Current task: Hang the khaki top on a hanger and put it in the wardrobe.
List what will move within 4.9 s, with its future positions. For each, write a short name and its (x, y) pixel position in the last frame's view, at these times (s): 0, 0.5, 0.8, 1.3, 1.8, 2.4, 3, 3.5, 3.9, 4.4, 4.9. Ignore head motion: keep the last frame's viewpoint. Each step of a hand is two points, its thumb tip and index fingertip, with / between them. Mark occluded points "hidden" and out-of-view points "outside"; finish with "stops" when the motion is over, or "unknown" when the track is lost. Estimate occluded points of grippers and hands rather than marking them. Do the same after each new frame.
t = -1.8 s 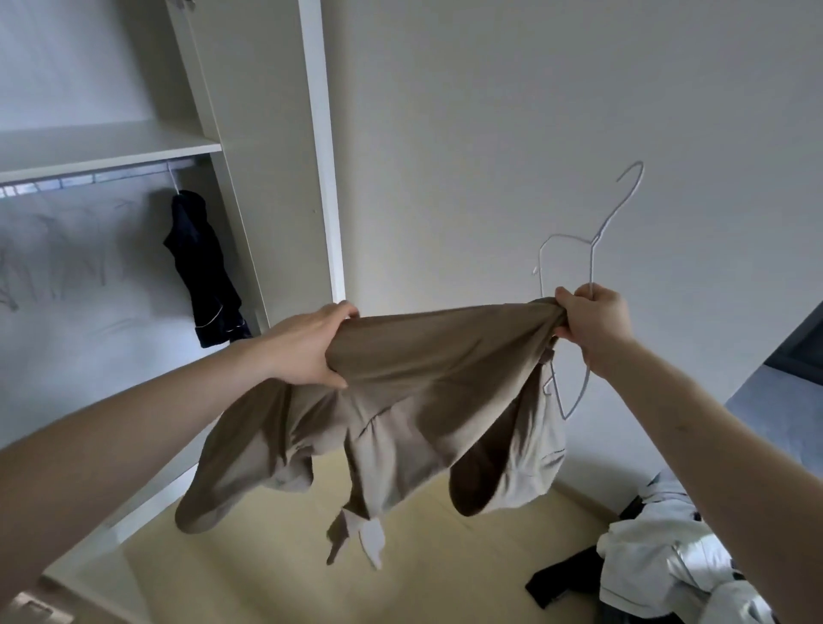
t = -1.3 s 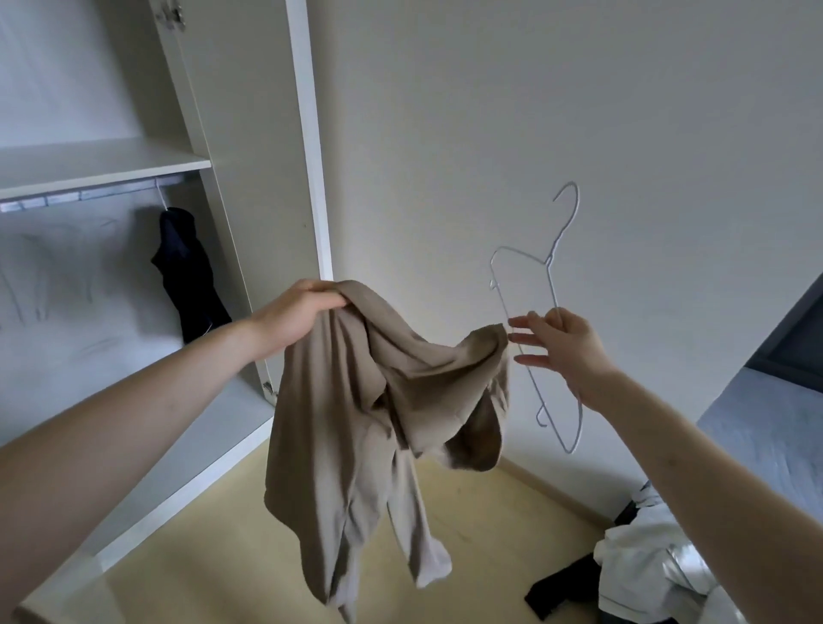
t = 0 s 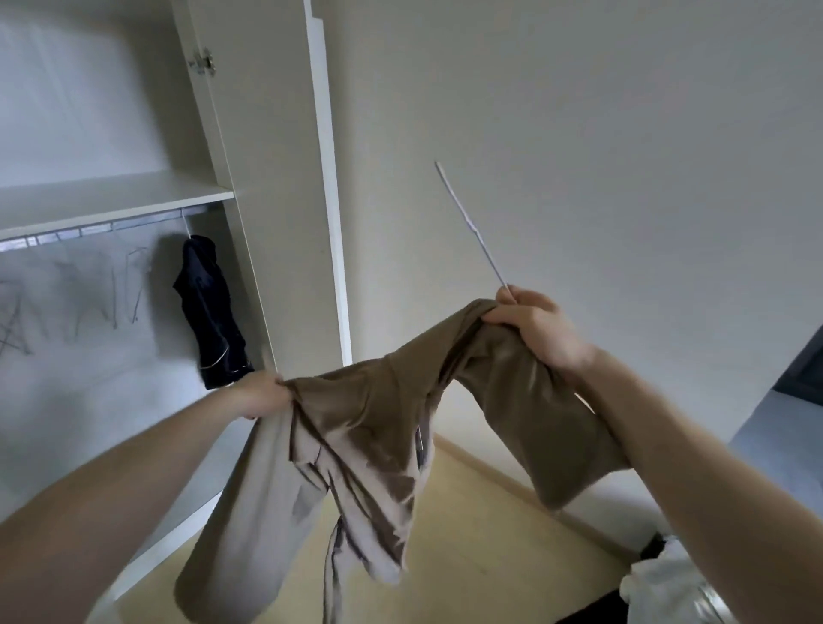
khaki top: (379, 437) (414, 429) (371, 475) (410, 414) (445, 389) (388, 425) (452, 472) (447, 479) (396, 474) (437, 460) (464, 430)
white wire hanger: (504, 286) (501, 286) (500, 410) (482, 435) (594, 307) (465, 355) (476, 323) (520, 361) (487, 382) (542, 314) (595, 333)
left hand: (291, 392)/(283, 407) (340, 345)/(341, 363) (406, 311)/(409, 320) (396, 283)/(400, 282) (361, 304)/(359, 304) (448, 259)/(438, 272) (428, 469)/(432, 436) (417, 360)/(420, 382) (475, 310)/(454, 325) (341, 389)/(326, 391) (317, 281)/(328, 278)
right hand: (483, 316)/(517, 312) (523, 325)/(534, 322) (434, 465)/(461, 443) (411, 497)/(454, 469) (571, 342)/(580, 351) (412, 381)/(450, 384) (455, 345)/(471, 359) (509, 374)/(527, 382) (418, 423)/(457, 413) (526, 358)/(527, 348) (611, 373)/(605, 366)

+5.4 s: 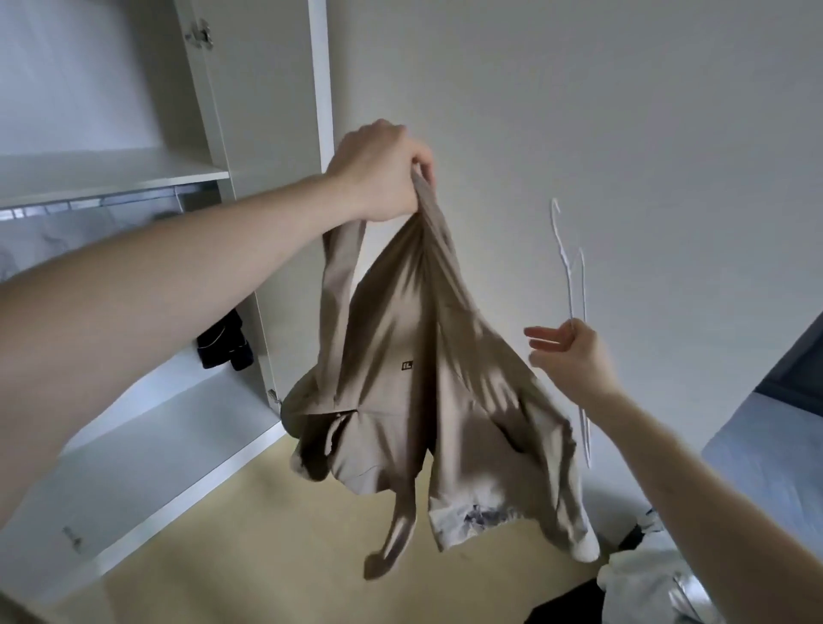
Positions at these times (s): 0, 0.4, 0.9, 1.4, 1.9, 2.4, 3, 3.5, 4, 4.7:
khaki top: (418, 386) (408, 396) (431, 484) (473, 458) (454, 486) (464, 431) (467, 502) (404, 452) (316, 427) (435, 394)
white wire hanger: (576, 315) (496, 292) (511, 306) (564, 317) (566, 408) (526, 384) (512, 348) (593, 368) (542, 360) (509, 337)
left hand: (413, 188)/(433, 186) (437, 217)/(439, 202) (342, 551)/(331, 567) (419, 522)/(414, 555) (440, 404)/(439, 397) (504, 478)/(507, 470) (439, 490)/(438, 494) (419, 315)/(405, 334) (382, 279)/(369, 299) (470, 259)/(462, 292)
right hand: (529, 358)/(555, 346) (462, 313)/(495, 326) (471, 324)/(501, 342) (522, 335)/(549, 351) (573, 426)/(586, 442) (504, 401)/(518, 391) (516, 387)/(529, 373) (595, 358)/(620, 389) (585, 331)/(542, 359) (533, 326)/(504, 364)

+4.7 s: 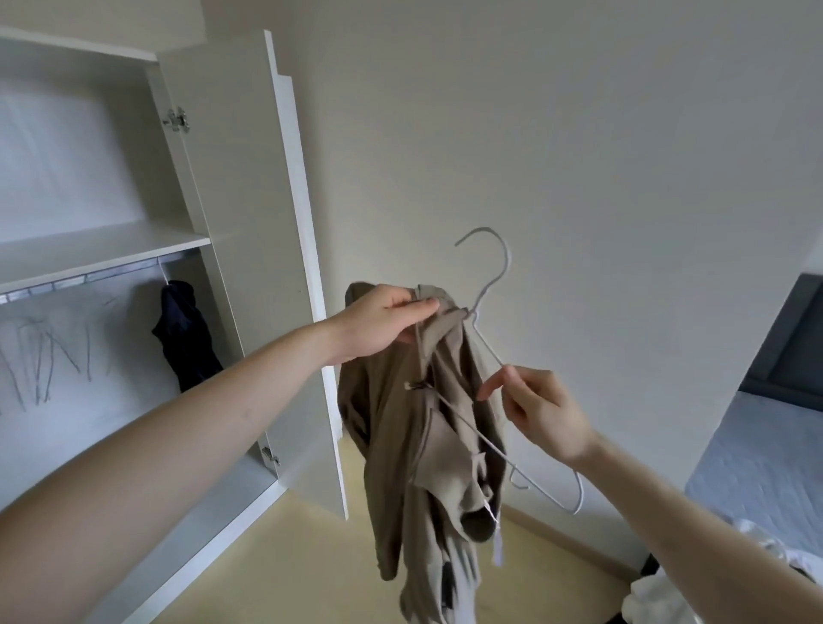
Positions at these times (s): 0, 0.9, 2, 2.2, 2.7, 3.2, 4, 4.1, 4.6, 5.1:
khaki top: (418, 437) (451, 361) (443, 452) (437, 475) (427, 475) (423, 414) (363, 433) (362, 429) (409, 410) (422, 410)
white wire hanger: (482, 373) (522, 343) (467, 356) (474, 369) (466, 387) (457, 347) (405, 322) (394, 317) (409, 292) (401, 279)
left hand: (437, 304)/(433, 336) (459, 362)/(454, 389) (441, 372)/(443, 406) (476, 392)/(480, 426) (428, 446)/(443, 445) (405, 288)/(383, 297) (351, 263)/(326, 269) (336, 271)/(310, 277) (360, 293)/(350, 305) (352, 296)/(342, 321)
right hand: (502, 361)/(480, 400) (551, 346)/(530, 385) (476, 355)/(471, 387) (469, 398)/(473, 392) (483, 378)/(481, 416) (495, 338)/(512, 377) (502, 417)/(503, 427) (522, 400)/(526, 409) (459, 320)/(472, 329) (454, 363)/(453, 350)

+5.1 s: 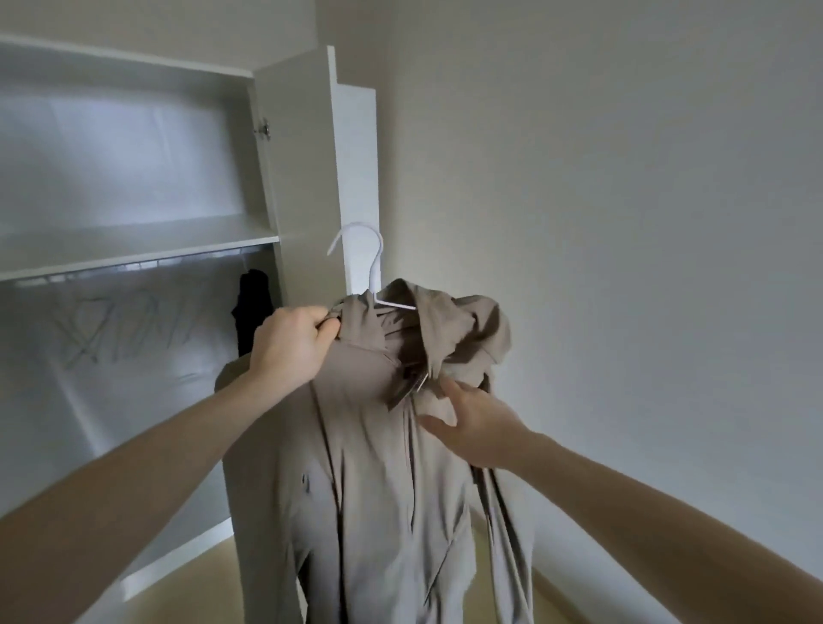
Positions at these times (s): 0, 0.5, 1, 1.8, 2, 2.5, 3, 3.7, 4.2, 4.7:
khaki top: (373, 457) (301, 432) (211, 396) (202, 347) (221, 337) (225, 326) (213, 345) (218, 325) (222, 324) (231, 327)
white wire hanger: (383, 306) (310, 307) (216, 274) (183, 273) (201, 275) (217, 278) (215, 288) (220, 262) (225, 264) (229, 266)
left hand: (327, 317)/(306, 343) (247, 313)/(235, 335) (190, 316)/(190, 324) (176, 299)/(178, 306) (196, 300)/(198, 307) (196, 297)/(203, 290) (166, 280)/(175, 273) (150, 251)/(151, 244) stops
right hand: (423, 411)/(434, 394) (404, 330)/(405, 323) (255, 297)/(266, 318) (259, 296)/(259, 307) (261, 294)/(256, 307) (245, 304)/(236, 306) (233, 317)/(226, 322) (232, 285)/(229, 291) (233, 279)/(235, 283) (242, 292)/(249, 291)

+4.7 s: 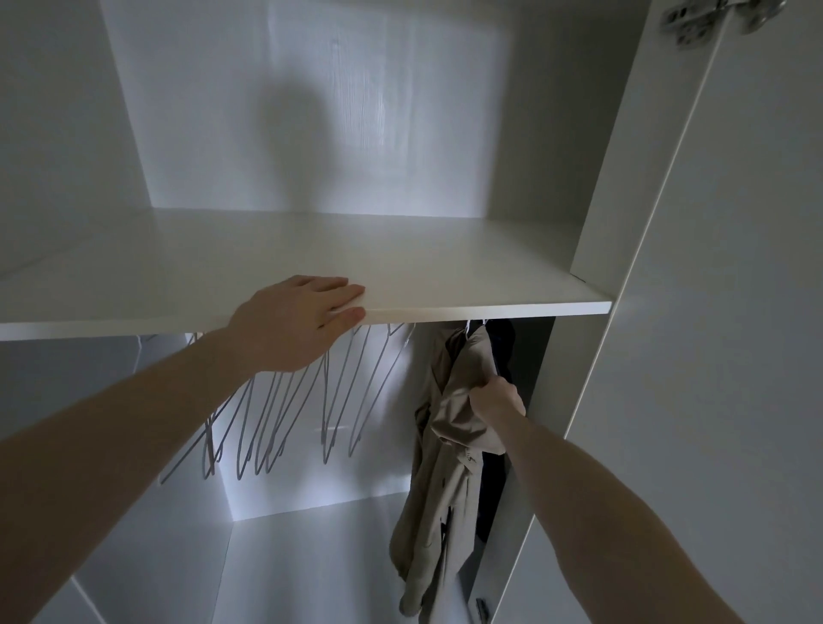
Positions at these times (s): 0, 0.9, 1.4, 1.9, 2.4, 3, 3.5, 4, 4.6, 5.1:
khaki top: (447, 463) (440, 424) stops
white wire hanger: (382, 386) (382, 386) (382, 386) (352, 377) (348, 372) (359, 371) (346, 374) (349, 381) (413, 393) outside
left hand: (355, 305)/(361, 283) (357, 305)/(358, 286) (356, 306)/(357, 283) (356, 306)/(359, 280) (358, 306)/(362, 281) (357, 304)/(360, 279) (356, 306)/(361, 278) (358, 303)/(360, 278) (355, 307)/(355, 287) (421, 516)/(433, 458)
right hand: (483, 392)/(490, 385) (363, 400)/(378, 402) (355, 405)/(357, 407) (345, 391)/(340, 394) (333, 385)/(341, 384) (341, 383)/(356, 389) (337, 380)/(346, 380) (345, 382)/(337, 387) (414, 447)/(398, 454) outside

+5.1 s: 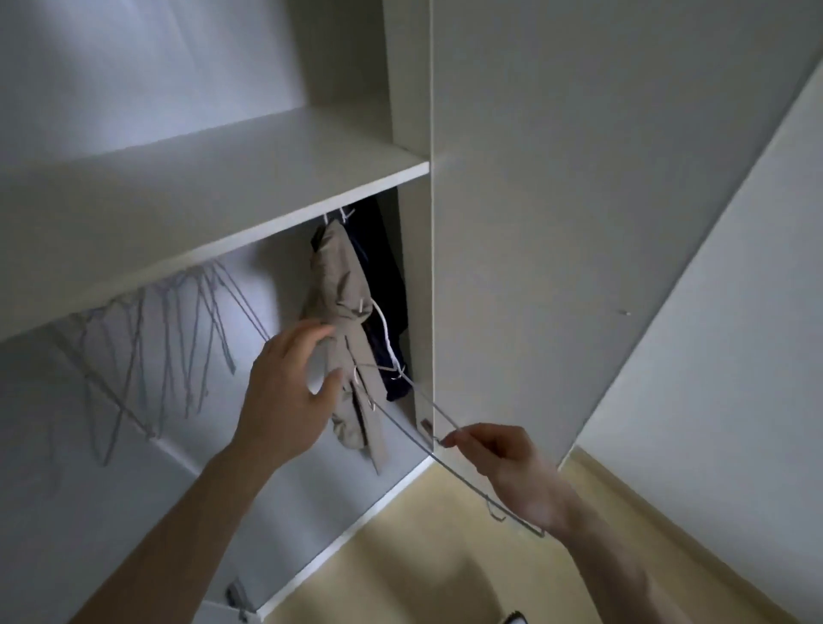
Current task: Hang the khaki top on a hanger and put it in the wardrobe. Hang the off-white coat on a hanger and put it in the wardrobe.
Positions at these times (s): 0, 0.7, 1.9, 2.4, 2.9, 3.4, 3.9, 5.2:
white wire hanger: (411, 412) outside hidden hidden hidden hidden hidden hidden
left hand: (338, 369)/(332, 331) outside unknown

